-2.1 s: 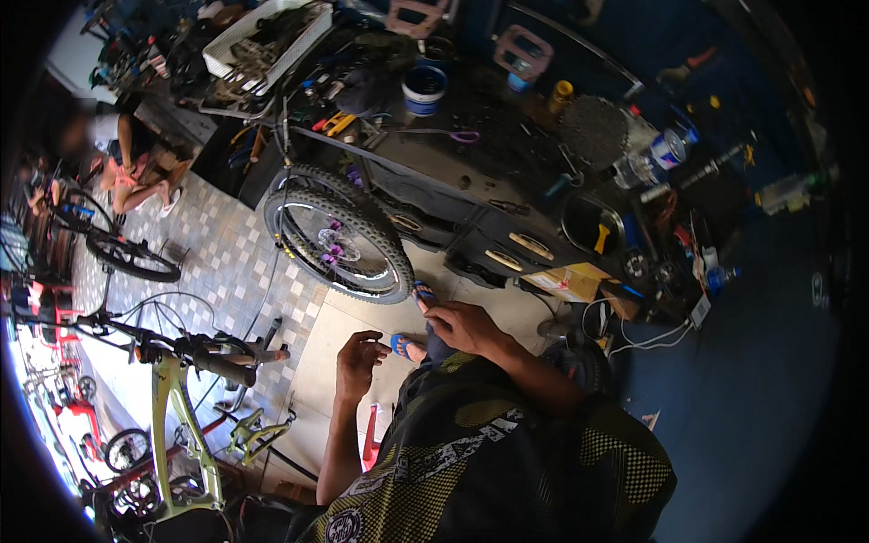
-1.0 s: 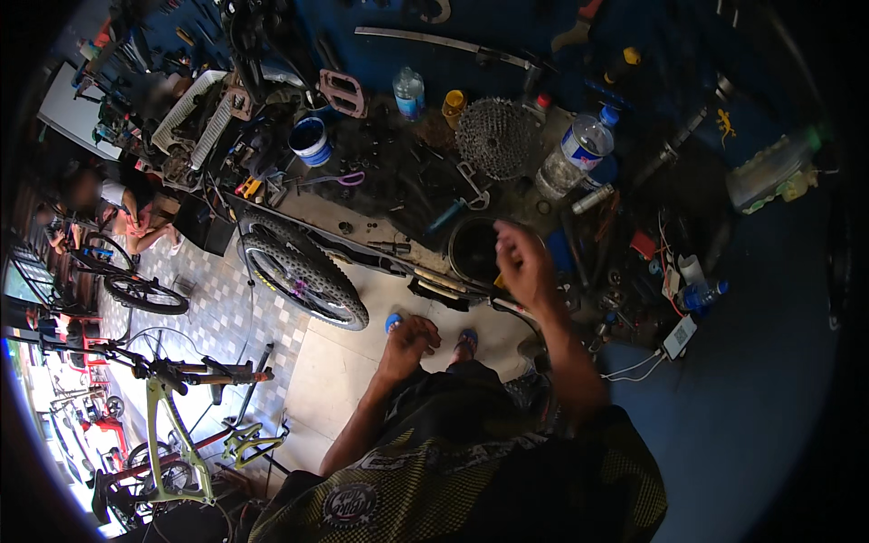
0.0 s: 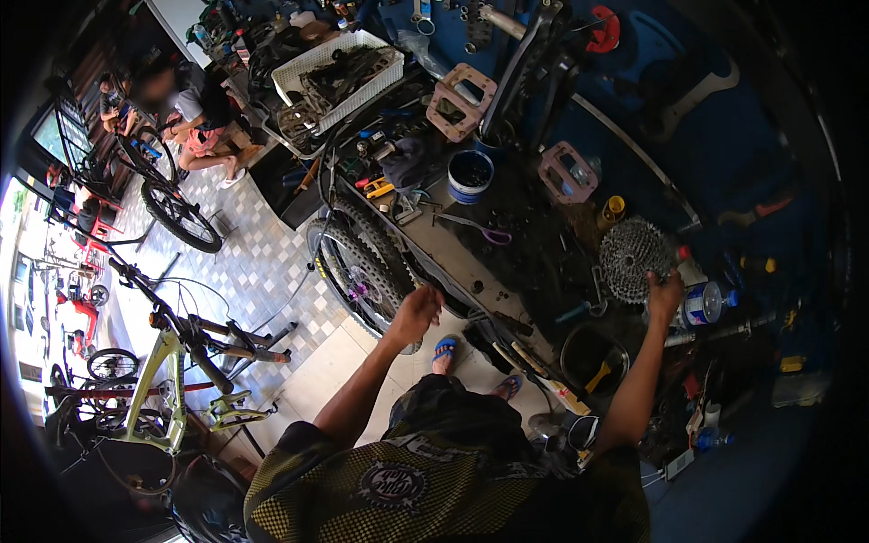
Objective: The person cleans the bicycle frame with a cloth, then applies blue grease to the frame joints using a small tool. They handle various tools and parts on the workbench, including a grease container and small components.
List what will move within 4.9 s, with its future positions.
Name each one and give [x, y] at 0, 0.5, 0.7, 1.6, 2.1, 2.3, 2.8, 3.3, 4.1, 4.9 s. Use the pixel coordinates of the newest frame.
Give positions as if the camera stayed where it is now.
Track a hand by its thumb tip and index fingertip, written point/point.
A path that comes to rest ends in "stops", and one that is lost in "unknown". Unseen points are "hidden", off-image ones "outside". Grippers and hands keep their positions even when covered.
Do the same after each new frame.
bicycle cassette sprocket: [637, 261] [626, 274] [570, 300] [486, 335] [432, 257] [424, 238] [364, 90] [392, 90] [424, 86] [424, 86]
thin black hex key: hidden hidden hidden hidden hidden hidden hidden hidden [730, 182] [694, 180]
left hand: [435, 304]/[438, 305] [476, 276]/[476, 266] [497, 296]/[497, 277] [410, 315]/[412, 341] [364, 243]/[363, 271] [356, 226]/[357, 255] [336, 93]/[329, 103] [375, 80]/[365, 82] [387, 184]/[380, 187] [636, 239]/[625, 232]
right hand: [652, 273]/[670, 268] [645, 288]/[649, 285] [601, 317]/[605, 312] [629, 256]/[630, 246] [623, 278]/[630, 276] [619, 294]/[625, 291] [619, 293]/[629, 294] [663, 290]/[666, 291] [724, 184]/[726, 180] [704, 166]/[706, 164]

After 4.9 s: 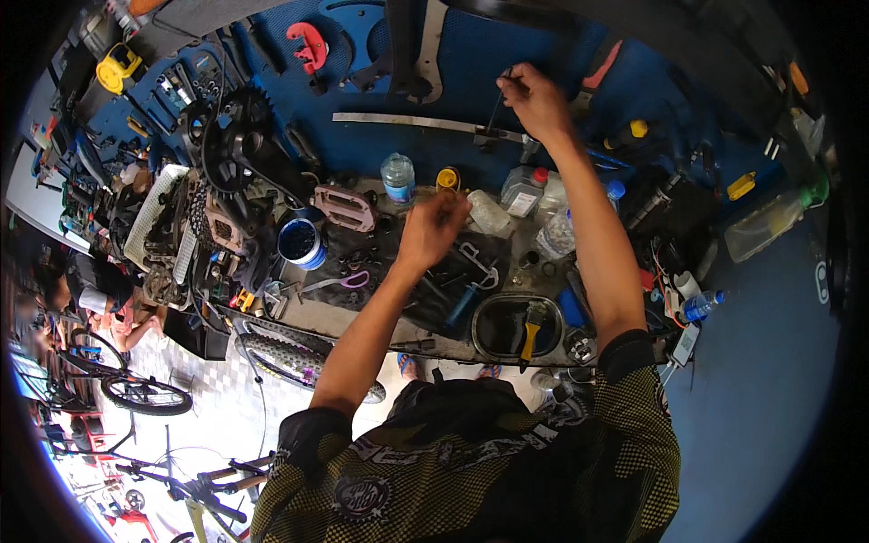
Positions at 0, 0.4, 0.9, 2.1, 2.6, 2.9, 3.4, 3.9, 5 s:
thin black hex key: [498, 102] [492, 107] [488, 106] [490, 106] [486, 113] [482, 122] hidden hidden [486, 121]
left hand: [466, 205]/[456, 203] [489, 147]/[472, 169] [482, 141]/[481, 159] [476, 139]/[486, 164] [466, 137]/[483, 158] [481, 136]/[482, 159] [487, 142]/[482, 147] [491, 163]/[472, 141] [449, 253]/[440, 246]
right hand: [499, 81]/[503, 76] [490, 86]/[502, 87] [489, 87]/[494, 83] [492, 84]/[492, 71] [483, 100]/[492, 96] [479, 115]/[488, 111] [478, 118]/[486, 116] [478, 118]/[487, 118] [505, 222]/[502, 206]

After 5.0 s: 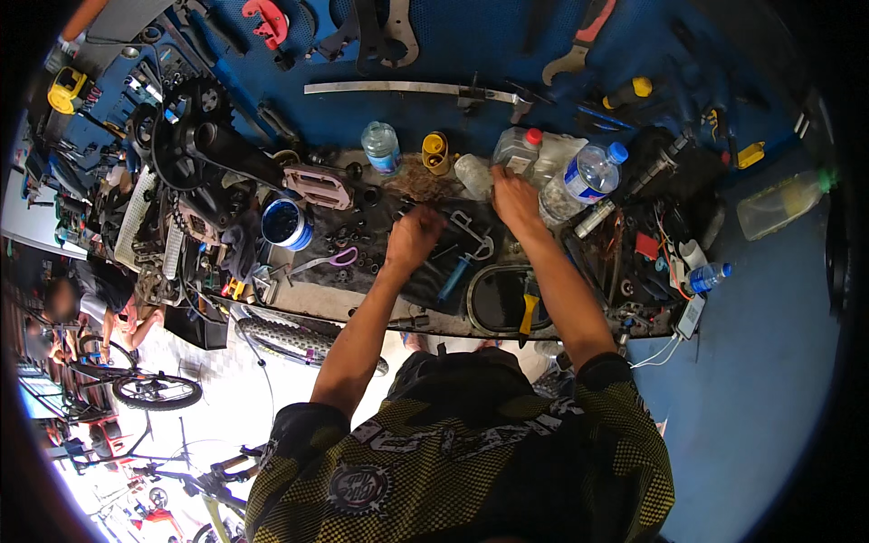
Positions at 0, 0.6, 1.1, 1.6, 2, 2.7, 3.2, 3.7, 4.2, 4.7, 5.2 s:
translucent plastic cup: [475, 175] [467, 158] stops
black cloth mat: [428, 271] [428, 271] [428, 271] [426, 255] [417, 253] [418, 252] [410, 257] [407, 260] [406, 256] [408, 258] [414, 248]
left hand: [441, 223]/[432, 216] [435, 232]/[426, 231] [446, 227]/[444, 217] [439, 225]/[434, 211] [419, 200]/[415, 175] [412, 210]/[421, 192] [380, 253]/[387, 240] [380, 260]/[384, 250] [422, 195]/[406, 179] [426, 207]/[400, 179] [411, 180]/[401, 161]
right hand: [500, 188]/[497, 170] [495, 151]/[495, 144] [495, 232]/[490, 219] [499, 220]/[499, 208] [473, 225]/[472, 212] [455, 270]/[445, 259] [462, 294]/[448, 282] [463, 296]/[451, 286] [482, 215]/[482, 209] [474, 247]/[473, 242] [480, 211]/[480, 205]

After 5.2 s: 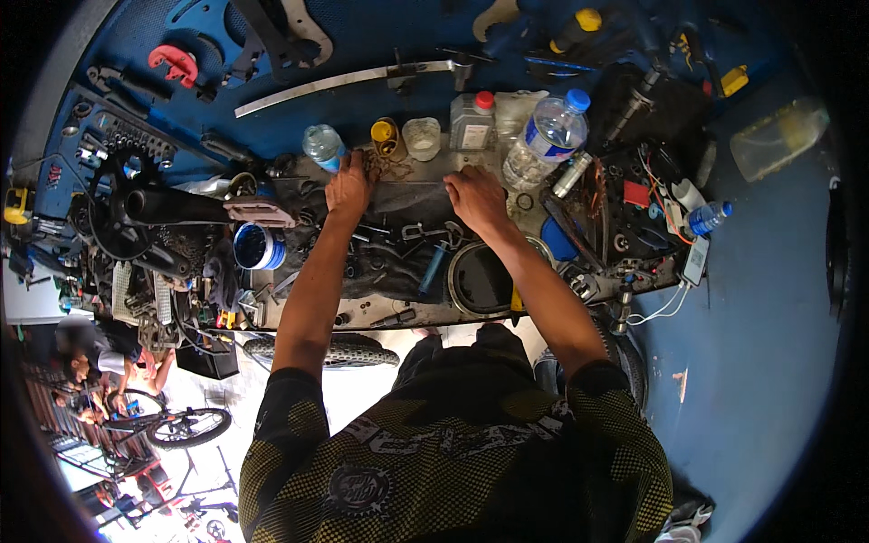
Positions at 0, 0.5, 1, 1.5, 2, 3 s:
large clear water bottle with blue cap: [546, 140] [549, 139] [599, 161] [550, 130] [542, 128] [542, 128]
left hand: [373, 172]/[360, 156] [390, 229]/[380, 218] [373, 296]/[366, 288] [367, 307]/[359, 298] [377, 316]/[371, 303] [455, 285]/[446, 272]
right hand: [450, 191]/[449, 184] [526, 158]/[580, 135] [586, 166]/[622, 146] [538, 137]/[572, 115] [500, 199]/[523, 176] [554, 266]/[560, 265]

